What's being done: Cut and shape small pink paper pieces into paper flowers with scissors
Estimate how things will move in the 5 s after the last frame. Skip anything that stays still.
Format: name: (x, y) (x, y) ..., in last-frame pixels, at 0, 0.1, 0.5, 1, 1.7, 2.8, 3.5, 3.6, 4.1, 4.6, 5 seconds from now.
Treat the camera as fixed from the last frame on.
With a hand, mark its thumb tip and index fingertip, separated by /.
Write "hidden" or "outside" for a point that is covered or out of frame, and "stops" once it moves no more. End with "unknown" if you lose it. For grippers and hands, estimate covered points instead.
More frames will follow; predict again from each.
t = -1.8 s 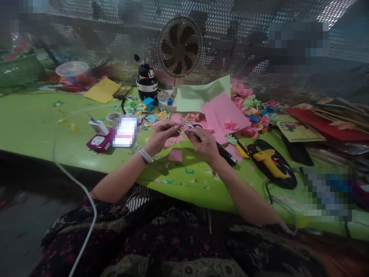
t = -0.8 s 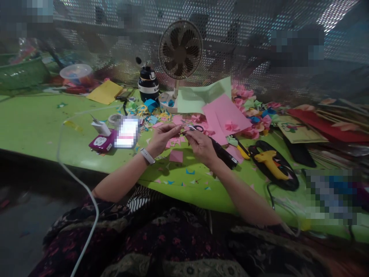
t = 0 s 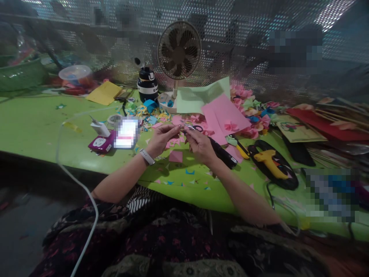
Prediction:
left hand: (180, 128)/(178, 130) (180, 128)/(178, 130) (181, 127)/(179, 129) (180, 127)/(178, 128) (180, 129)/(178, 127) (185, 134)/(185, 131) (186, 136)/(184, 135) (186, 137)/(184, 135) (184, 136)/(184, 134) (185, 138)/(186, 137) (185, 134)/(182, 129)
right hand: (185, 135)/(179, 131) (184, 137)/(178, 131) (185, 137)/(178, 132) (185, 136)/(180, 132) (185, 135)/(178, 130) (190, 131)/(189, 126) (189, 134)/(189, 131) (188, 134)/(189, 132) (189, 134)/(189, 130) (188, 134)/(188, 133) (192, 130)/(192, 130)

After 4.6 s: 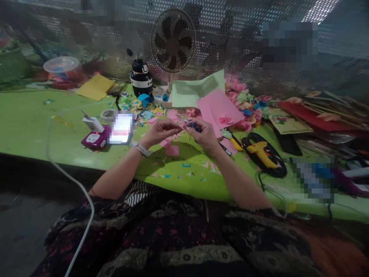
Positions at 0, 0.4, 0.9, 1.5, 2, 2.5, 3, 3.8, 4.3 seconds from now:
small pink paper flower piece: (183, 126) (179, 123) (181, 127) (173, 120) (172, 132) (175, 134) (165, 130) (174, 124) (187, 132)
left hand: (181, 131)/(181, 130) (181, 128)/(178, 123) (182, 131)/(183, 130) (175, 120)/(174, 123) (172, 131)/(173, 132) (172, 134)/(172, 135) (160, 129)/(163, 127) (172, 127)/(170, 126) (181, 131)/(182, 127)
right hand: (184, 128)/(184, 126) (187, 124)/(187, 124) (183, 128)/(182, 126) (194, 122)/(192, 122) (180, 128)/(169, 122) (183, 139)/(177, 139) (190, 137)/(185, 137) (189, 135)/(185, 129) (188, 133)/(188, 124)

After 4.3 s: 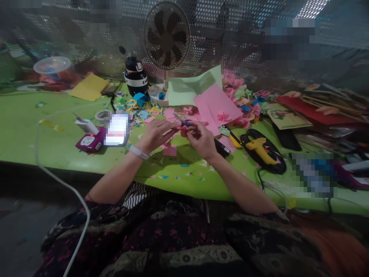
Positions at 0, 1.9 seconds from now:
small pink paper flower piece: (184, 131) (169, 118)
left hand: (178, 130)/(179, 127) (173, 120)/(168, 121)
right hand: (185, 133)/(185, 123) (260, 148)/(263, 147)

